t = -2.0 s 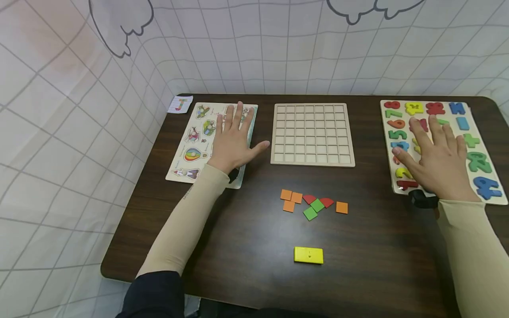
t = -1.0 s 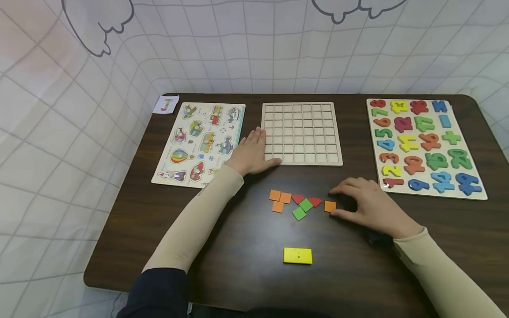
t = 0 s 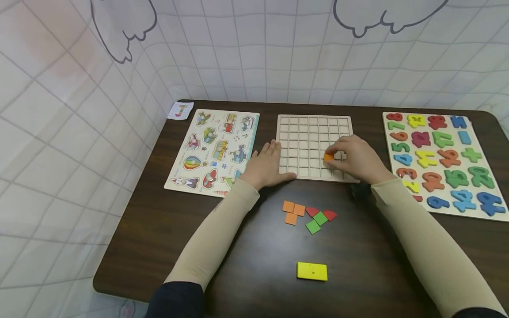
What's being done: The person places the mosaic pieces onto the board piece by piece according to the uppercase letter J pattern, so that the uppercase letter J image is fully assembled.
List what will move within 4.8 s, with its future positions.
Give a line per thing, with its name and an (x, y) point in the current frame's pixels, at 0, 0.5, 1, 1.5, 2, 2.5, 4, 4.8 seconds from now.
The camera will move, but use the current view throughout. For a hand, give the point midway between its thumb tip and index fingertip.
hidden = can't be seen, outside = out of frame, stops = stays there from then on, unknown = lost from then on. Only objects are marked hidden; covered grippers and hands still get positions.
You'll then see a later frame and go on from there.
orange square tile: (328, 158) (307, 131) (304, 128) stops
orange square tile: (299, 209) (299, 209) (299, 209) (299, 209) (299, 209) (299, 209) (323, 131) (322, 129)
right hand: (324, 160) (302, 133) (298, 129) (301, 131) (301, 163) (295, 208) (318, 133) (318, 134)

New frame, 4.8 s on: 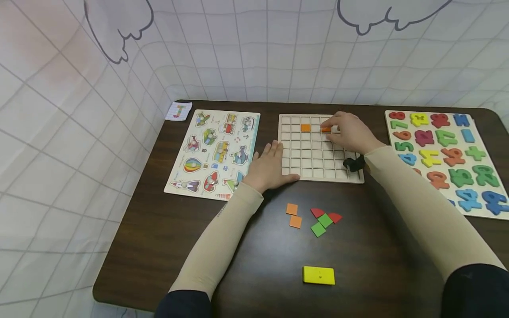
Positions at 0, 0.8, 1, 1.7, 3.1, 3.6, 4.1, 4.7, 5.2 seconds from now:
green square tile: (325, 221) (325, 221) (325, 221) (329, 224) (316, 130) stops
right hand: (321, 134) (319, 201) (320, 218) (324, 223) (312, 130) (312, 133) (299, 182) (287, 213) (285, 210)

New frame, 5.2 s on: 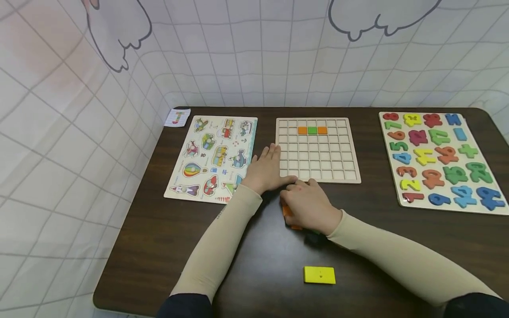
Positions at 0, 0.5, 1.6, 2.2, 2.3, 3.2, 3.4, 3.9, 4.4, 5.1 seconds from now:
orange square tile: (286, 210) (311, 161) (313, 138) stops
green square tile: (317, 230) (317, 230) (317, 230) (317, 230) (317, 230) (318, 230) (319, 230) (317, 202) (315, 154) (313, 147)
right hand: (284, 211) (308, 163) (309, 140) (311, 199) (309, 209) (312, 229) (314, 229) (313, 201) (312, 155) (309, 147)

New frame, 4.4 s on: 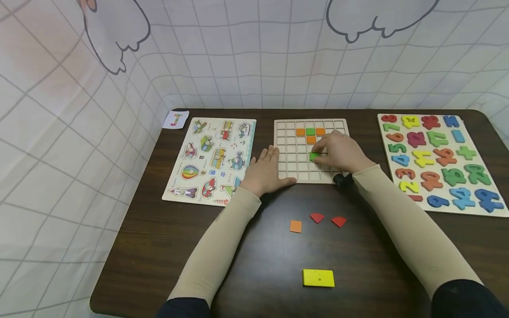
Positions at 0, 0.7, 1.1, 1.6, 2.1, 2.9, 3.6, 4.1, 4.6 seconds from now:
orange square tile: (296, 226) (296, 226) (296, 226) (296, 226) (295, 226) (306, 188) (313, 160) (312, 157) (312, 156)
right hand: (310, 157) (308, 149) (308, 151) (296, 189) (293, 227) (302, 189) (309, 161) (309, 158) (308, 185)

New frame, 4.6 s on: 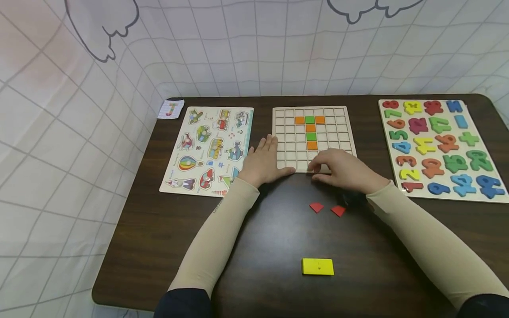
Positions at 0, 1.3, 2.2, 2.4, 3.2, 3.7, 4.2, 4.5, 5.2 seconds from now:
red quarter-circle tile: (317, 208) (311, 201) (316, 160) (314, 155) (313, 154) (313, 154) (313, 154) (313, 154) hidden
red quarter-circle tile: (338, 210) (338, 210) (338, 210) (338, 210) (338, 210) (338, 208) (330, 196) (331, 192) (306, 155)
right hand: (307, 175) (307, 201) (311, 163) (309, 158) (310, 175) (330, 207) (323, 197) (325, 194) (302, 158)

